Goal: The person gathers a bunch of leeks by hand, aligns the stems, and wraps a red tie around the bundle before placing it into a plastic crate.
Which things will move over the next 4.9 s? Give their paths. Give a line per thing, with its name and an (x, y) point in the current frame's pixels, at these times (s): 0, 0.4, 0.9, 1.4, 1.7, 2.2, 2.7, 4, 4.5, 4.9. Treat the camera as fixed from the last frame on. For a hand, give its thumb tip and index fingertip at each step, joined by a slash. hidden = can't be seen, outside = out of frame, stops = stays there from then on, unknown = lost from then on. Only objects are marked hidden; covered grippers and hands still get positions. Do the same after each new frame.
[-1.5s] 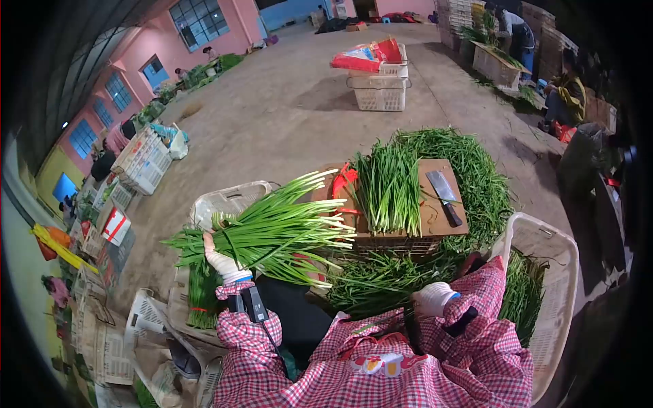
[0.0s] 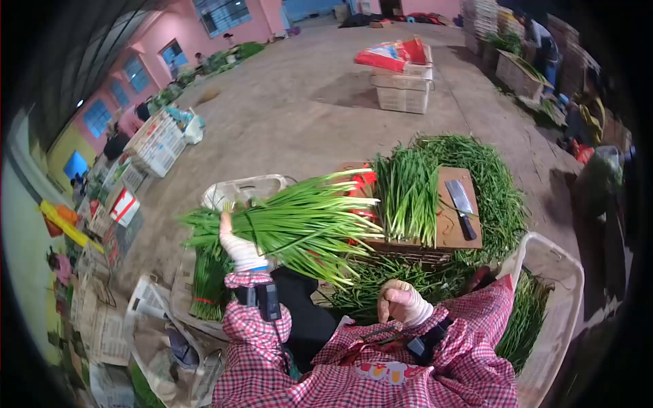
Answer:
bunch of green leeks: (286, 224) (287, 224) (299, 231) (301, 231) (306, 233) (319, 231) (311, 234) (308, 234) (295, 231) (286, 231)
left hand: (225, 210)/(239, 198) (213, 216)/(226, 203) (231, 211)/(246, 200) (234, 212)/(251, 202) (237, 214)/(254, 204) (254, 200)/(268, 196) (241, 200)/(255, 198) (243, 203)/(263, 200) (230, 207)/(244, 208) (218, 205)/(232, 204)
right hand: (390, 291)/(382, 297) (388, 274)/(367, 269) (377, 300)/(372, 317) (407, 287)/(396, 279) (366, 254)/(356, 256) (379, 273)/(370, 273) (400, 317)/(395, 316) (374, 273)/(365, 271) (426, 309)/(425, 309) (370, 280)/(371, 252)

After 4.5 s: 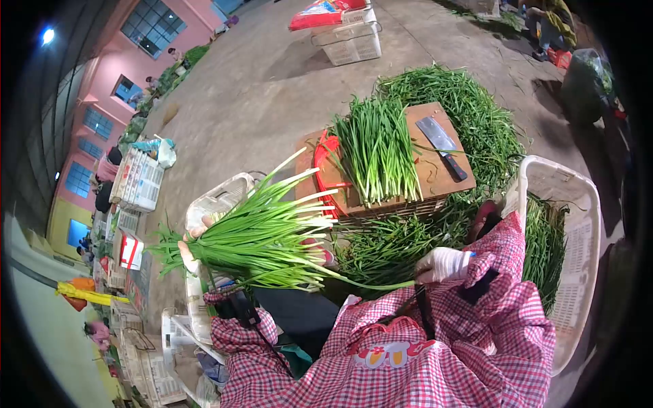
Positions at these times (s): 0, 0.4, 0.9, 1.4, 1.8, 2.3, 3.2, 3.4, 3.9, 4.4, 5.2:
bunch of green leeks: (253, 240) (246, 242) (242, 242) (261, 242) (267, 246) (288, 243) (278, 240) (285, 242) (270, 235) (273, 237) (253, 185)
left hand: (184, 241)/(196, 237) (175, 242)/(186, 237) (171, 237)/(183, 234) (188, 232)/(200, 223) (205, 225)/(220, 222) (219, 232)/(242, 212) (203, 228)/(219, 218) (212, 220)/(226, 215) (202, 225)/(215, 215) (201, 225)/(213, 220) (283, 204)/(281, 180)
right hand: (421, 280)/(421, 279) (333, 278)/(329, 245) (401, 286)/(402, 275) (342, 232)/(334, 233) (347, 228)/(343, 230) (338, 229)/(332, 233) (358, 265)/(344, 265) (378, 278)/(371, 290) (387, 268)/(380, 256) (351, 271)/(341, 278) (326, 281)/(345, 197)

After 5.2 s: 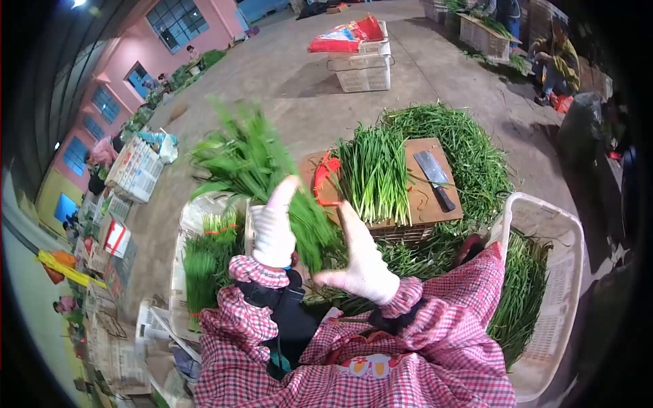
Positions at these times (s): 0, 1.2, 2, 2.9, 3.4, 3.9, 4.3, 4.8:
bunch of green leeks: (267, 184) (463, 215) (384, 170) (377, 175) stops
left hand: (291, 205)/(292, 184) (382, 301)/(382, 309) (349, 218)/(358, 201) (368, 200)/(358, 196) (370, 201)/(358, 201) (365, 192)/(351, 190) (363, 196)/(355, 192) (351, 193)/(350, 195)
right hand: (320, 279)/(346, 205) (462, 194)/(449, 194) (359, 151)/(356, 149) (415, 160)/(417, 154) (383, 202)/(391, 191) (421, 212)/(423, 210) (401, 209)/(403, 205) (398, 260)/(396, 257)

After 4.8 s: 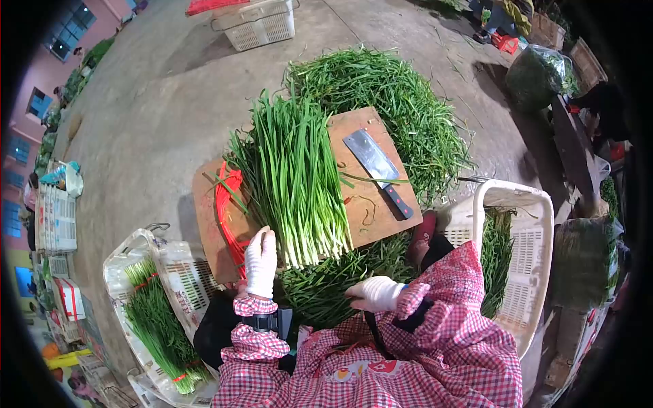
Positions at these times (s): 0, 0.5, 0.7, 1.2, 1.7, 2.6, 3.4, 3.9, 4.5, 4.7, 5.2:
bunch of green leeks: (299, 184) (299, 184) (299, 184) (299, 184) (299, 184) (280, 187) (326, 193) (340, 193) (340, 191) (337, 188) (334, 190)
red tie: (243, 244) (243, 244) (254, 240) (247, 232) (244, 223) (274, 250) (275, 238) (281, 238) (276, 241) (282, 248) (286, 245)
left hand: (270, 234)/(268, 230) (251, 256)/(249, 252) (257, 247)/(254, 244) (255, 233)/(259, 241) (254, 223)/(258, 226) (251, 245)/(250, 243) (269, 236)/(271, 233) (276, 236)/(274, 234) (276, 242)/(275, 239) stops
right hand: (354, 305)/(350, 294) (367, 242)/(365, 236) (364, 215)/(363, 204) (349, 210)/(344, 203) (355, 206)/(353, 205) (281, 254)/(282, 247) (274, 239)/(273, 233) (280, 232)/(281, 227) (276, 233)/(277, 228) stops

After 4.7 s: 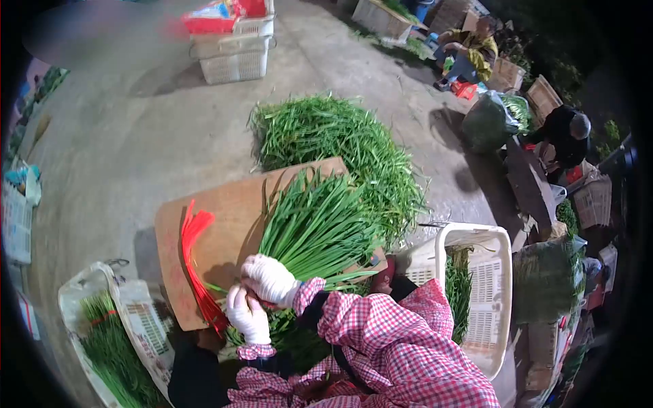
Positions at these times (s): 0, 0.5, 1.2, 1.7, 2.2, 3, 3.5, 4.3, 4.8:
bunch of green leeks: (306, 237) (303, 238) (301, 233) (304, 238) (306, 252) (307, 239) (301, 244) (301, 244) (304, 261)
red tie: (255, 296) (259, 293) (268, 303) (275, 309) (264, 292) (266, 298) (267, 302) (267, 302) (288, 328)
left hand: (249, 294)/(243, 288) (248, 291)/(245, 285) (275, 313)/(276, 301) (263, 299)/(257, 299) (266, 296)/(259, 293) (275, 306)/(272, 304) (244, 296)/(241, 279) (264, 297)/(261, 295) (284, 299)/(278, 292)
right hand: (246, 282)/(246, 276) (246, 278)/(245, 273) (247, 293)/(239, 290) (230, 269)/(228, 259) (264, 321)/(273, 311) (254, 292)/(250, 289) (282, 308)/(280, 289) (283, 287)/(284, 277) (310, 298)/(302, 293)

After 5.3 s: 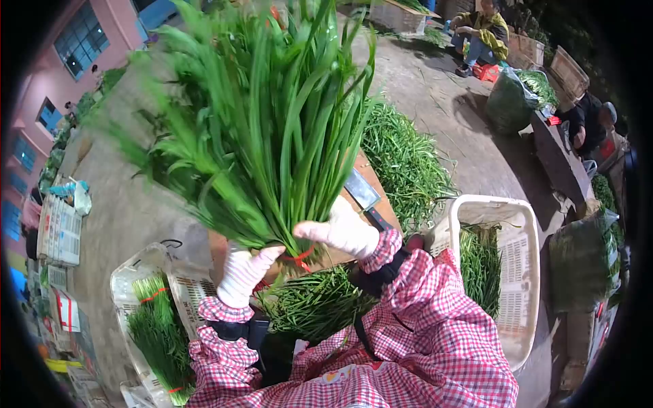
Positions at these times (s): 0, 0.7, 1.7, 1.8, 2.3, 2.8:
bunch of green leeks: (270, 153) (230, 214) (244, 248) (254, 246) (251, 250) (246, 253)
red tie: (298, 259) hidden (258, 242) (270, 242) (273, 247) (286, 244)
left hand: (281, 249)/(271, 228) (270, 245)/(265, 233) (247, 261)/(259, 250) (256, 259)/(266, 248) (257, 260)/(267, 251) (266, 263)/(272, 257)
right hand: (296, 231)/(292, 200) (278, 227)/(270, 187) (321, 307)/(316, 300) (321, 279)/(321, 268) (324, 248)/(316, 254) (347, 246)/(356, 205)

